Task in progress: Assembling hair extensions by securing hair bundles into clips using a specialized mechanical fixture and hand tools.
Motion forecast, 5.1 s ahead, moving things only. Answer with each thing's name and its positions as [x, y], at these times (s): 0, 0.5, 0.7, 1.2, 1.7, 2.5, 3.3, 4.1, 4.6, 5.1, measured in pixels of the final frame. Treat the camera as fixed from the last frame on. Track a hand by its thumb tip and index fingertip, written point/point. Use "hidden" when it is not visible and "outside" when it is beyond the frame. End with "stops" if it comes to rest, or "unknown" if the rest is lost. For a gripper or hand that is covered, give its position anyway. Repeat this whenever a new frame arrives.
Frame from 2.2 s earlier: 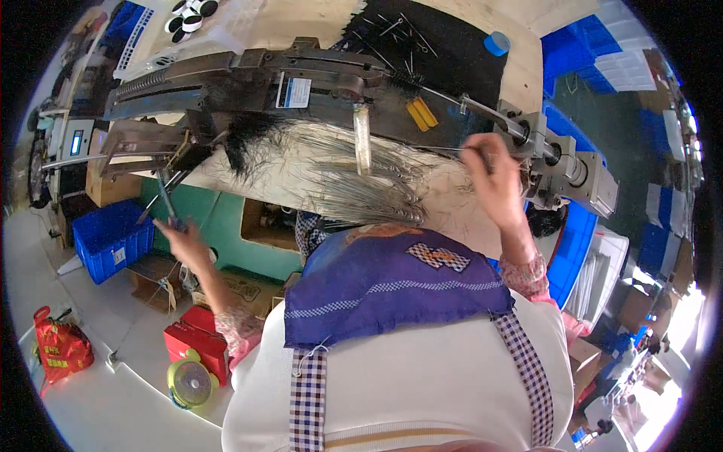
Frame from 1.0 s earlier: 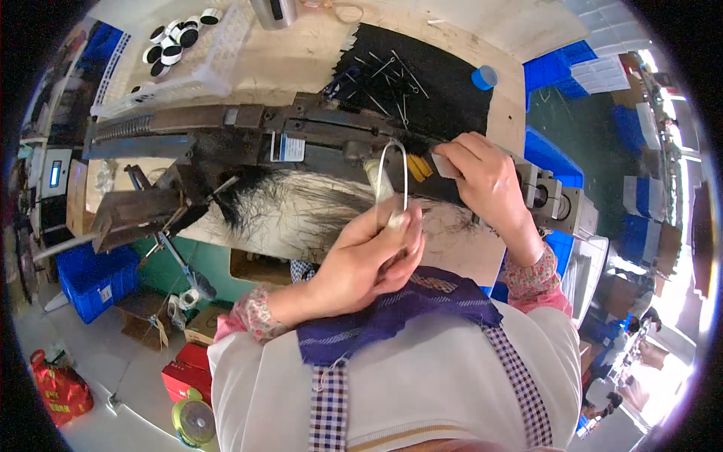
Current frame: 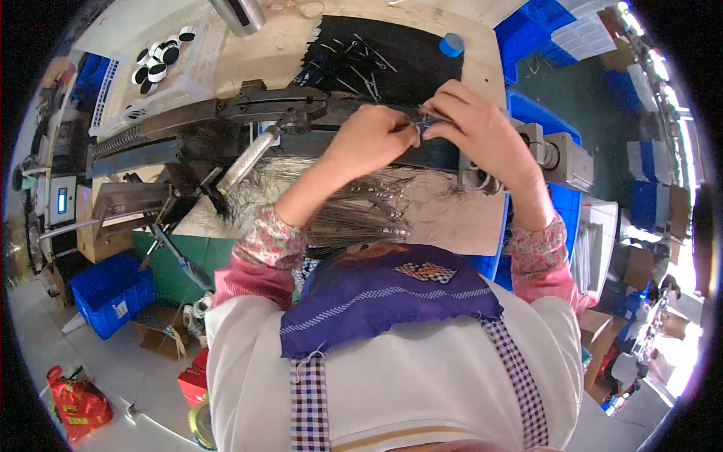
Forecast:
yellow slotted bristle holder: [388, 133] [388, 133] [388, 133] [392, 130] [394, 128] [440, 153] [365, 104] [356, 105] [356, 106] [346, 99]
flat metal plate: [388, 113] [373, 101] [346, 93] [335, 103] hidden hidden hidden [363, 97] [357, 87] [340, 115]
silver clamp lever: [249, 160] [249, 160] [249, 160] [319, 156] stops
bent brush wire: [418, 124] [339, 97] [328, 94] [350, 97] [367, 99] [387, 107] stops
tuft of black bristles: hidden hidden hidden hidden [222, 186] hidden [365, 104] [356, 107] stops
left hand: [409, 132]/[403, 139] [300, 131]/[306, 111] [295, 151]/[327, 154] [339, 153]/[328, 142] [202, 182]/[218, 181] [367, 104]/[376, 120] [330, 94]/[388, 94] [298, 113]/[357, 104] stops
right hand: [432, 126]/[428, 105] [363, 103]/[360, 87] [336, 101]/[336, 88] [342, 107]/[341, 98] [397, 120]/[405, 113] [447, 147]/[447, 139] [384, 80]/[369, 59] [396, 100]/[387, 95] [386, 84]/[379, 79] [368, 115]/[360, 110]

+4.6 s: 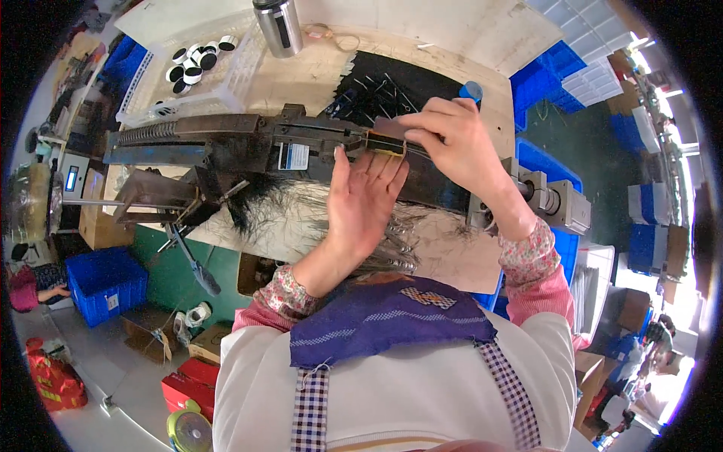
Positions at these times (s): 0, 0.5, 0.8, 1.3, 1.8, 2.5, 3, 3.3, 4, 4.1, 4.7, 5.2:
yellow slotted bristle holder: [385, 145] [378, 137] [386, 140] [390, 143] [384, 140] [385, 144] [387, 141] [379, 142] [408, 167] [407, 172] stops
flat metal plate: [391, 128] [373, 152] [424, 165] [432, 163] [378, 150] [392, 138] [410, 130] [411, 171] [411, 236] [411, 234] [413, 223] [464, 231]
blue-handled lever: [204, 278] [204, 278] [204, 278] [204, 278] [204, 278] [204, 278] [204, 278] [204, 278] [204, 278] [204, 278] [164, 280] [204, 282]
left hand: [334, 146]/[387, 145] [334, 145]/[388, 149] [329, 149]/[384, 148] [330, 150]/[383, 150] [323, 152]/[378, 149] [329, 144]/[390, 144] [327, 146]/[381, 152] [331, 147]/[379, 157] [389, 168]/[399, 161] [394, 181]/[394, 172] [172, 278]/[142, 277] [433, 260]/[430, 225]
right hand: [417, 128]/[411, 123] [398, 156]/[392, 150] [436, 168]/[424, 166] [408, 158]/[399, 171] [410, 168]/[396, 149] [417, 141]/[413, 138] [426, 143]/[424, 127] [414, 166]/[402, 135] [418, 233]/[415, 217] [407, 227]/[405, 217] [410, 227]/[415, 212] [442, 217]/[444, 205]

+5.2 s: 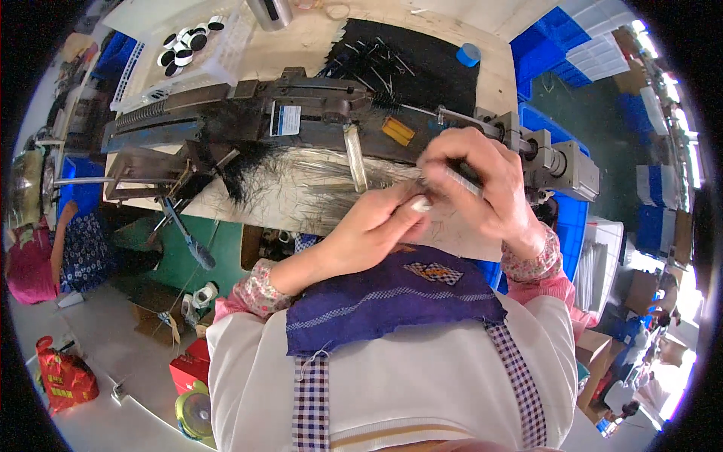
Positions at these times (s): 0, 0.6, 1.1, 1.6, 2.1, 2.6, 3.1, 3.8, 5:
yellow slotted bristle holder: [398, 131] [398, 131] [398, 131] [398, 131] [398, 131] [392, 126] [405, 140] hidden [392, 87]
flat metal plate: [458, 181] [416, 121] [408, 109] [399, 96] [379, 100] hidden hidden hidden hidden
silver clamp lever: [356, 158] [334, 125] [266, 139] [266, 139] [322, 138] [341, 148] stops
bent brush wire: [423, 192] [314, 105] [429, 143] [379, 94] [359, 99] [395, 103] [395, 103] [393, 102] [370, 93]
tuft of black bristles: hidden hidden hidden hidden hidden [228, 174] [244, 175] hidden hidden
left hand: [426, 215]/[424, 180] [330, 127]/[350, 147] [413, 154]/[409, 150] [352, 106]/[363, 100] [310, 119]/[351, 129] [207, 163]/[227, 168] [224, 174]/[236, 179] [420, 109]/[426, 128] [392, 98]/[402, 114]
right hand: [433, 166]/[434, 153] [428, 122]/[419, 105] [422, 84]/[424, 75] [399, 103]/[397, 90] [369, 106]/[373, 96] [401, 151]/[397, 130] [415, 143]/[422, 128] [415, 129]/[416, 125] [411, 84]/[395, 75]

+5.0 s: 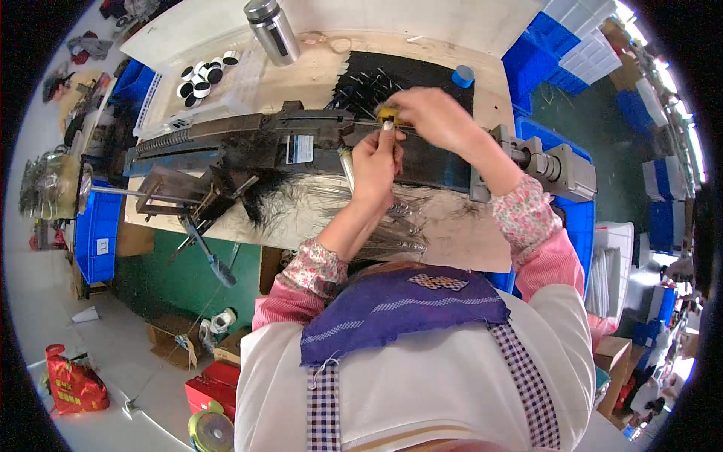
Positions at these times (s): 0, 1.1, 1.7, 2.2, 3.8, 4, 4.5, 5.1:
yellow slotted bristle holder: [390, 115] [390, 121] [376, 125] stops
flat metal plate: hidden [388, 138] [390, 125] [390, 119] [380, 121] [381, 121] [376, 125] [380, 121]
bent brush wire: [371, 122] hidden hidden [393, 129] stops
left hand: [391, 125]/[402, 139] [349, 130]/[411, 123] [336, 127]/[393, 124] [330, 133]/[386, 122] [331, 132]/[384, 126] stops
right hand: [407, 111]/[392, 104] [421, 143]/[400, 126] [424, 131]/[405, 119] [418, 118]/[402, 112] [406, 121]/[395, 115] [413, 123]/[396, 117] [401, 124]/[388, 116] [414, 124]/[398, 119]

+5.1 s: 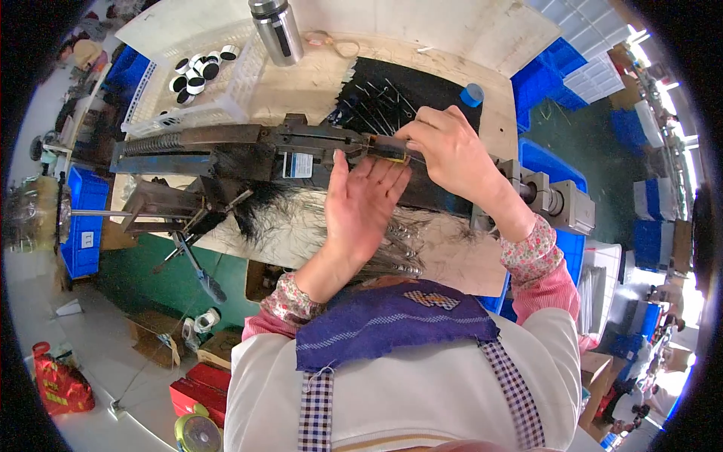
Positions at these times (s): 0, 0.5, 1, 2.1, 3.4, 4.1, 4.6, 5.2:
yellow slotted bristle holder: [387, 150] [380, 144] [386, 148] [409, 179] stops
flat metal plate: [390, 141] [386, 156] [416, 147] hidden hidden hidden [406, 142] [380, 143]
bent brush wire: [409, 161] [409, 161] [409, 161] [409, 161] [405, 151] [401, 107] hidden hidden
bent brush wire: hidden hidden hidden [371, 207] hidden [406, 245] [392, 139] [364, 142]
left hand: [335, 151]/[390, 148] [335, 150]/[389, 146] [332, 153]/[382, 150] [397, 197]/[403, 176] [354, 217]/[363, 228] [392, 250]/[388, 247] [370, 151]/[377, 140] [385, 198]/[375, 194]
right hand: [424, 148]/[409, 141] [422, 157]/[407, 150] [432, 153]/[428, 134] [419, 232]/[417, 219] [442, 159]/[439, 144] [417, 122]/[416, 106] [401, 153]/[402, 139] [371, 152]/[373, 139]

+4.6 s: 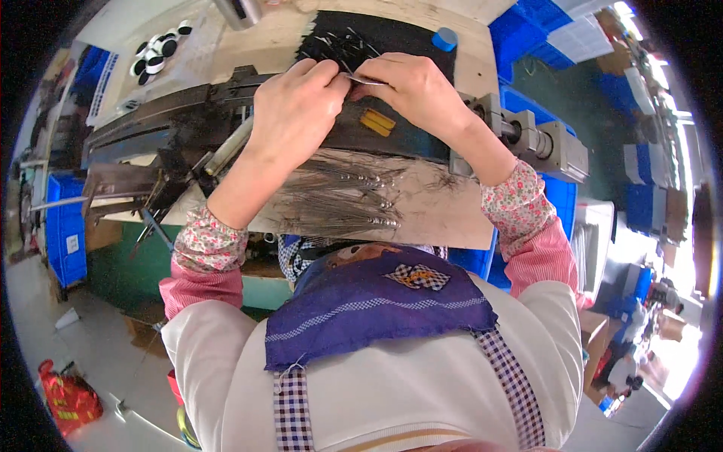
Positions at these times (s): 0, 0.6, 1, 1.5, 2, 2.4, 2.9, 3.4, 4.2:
yellow slotted bristle holder: [377, 122] [377, 122] [372, 121] [422, 185] [413, 75] [368, 97] [344, 92] stops
flat metal plate: [366, 80] [340, 87] hidden hidden hidden [371, 64] [381, 39] [379, 67] [346, 83]
silver clamp lever: [229, 148] [312, 136] [306, 145] [306, 145] [306, 145] [306, 145] hidden hidden hidden
bent brush wire: [348, 77] [319, 86] [361, 93] [361, 93] [377, 96] [327, 87] [386, 101] [386, 101] hidden
tuft of black bristles: hidden hidden [214, 183] hidden hidden hidden [345, 94] stops
left hand: [327, 96]/[335, 83] [349, 144]/[339, 143] [201, 175]/[223, 179] [253, 149]/[270, 151] [347, 92]/[360, 109] [345, 88]/[359, 106] [288, 84]/[357, 78] [289, 96]/[356, 83] [295, 99]/[351, 84]
right hand: [361, 93]/[361, 78] [330, 97]/[332, 85] [382, 142]/[374, 124] [420, 170]/[432, 162] [430, 73]/[422, 57] [368, 83]/[356, 75] [390, 61]/[375, 27] [385, 76]/[383, 59] [379, 84]/[368, 73]

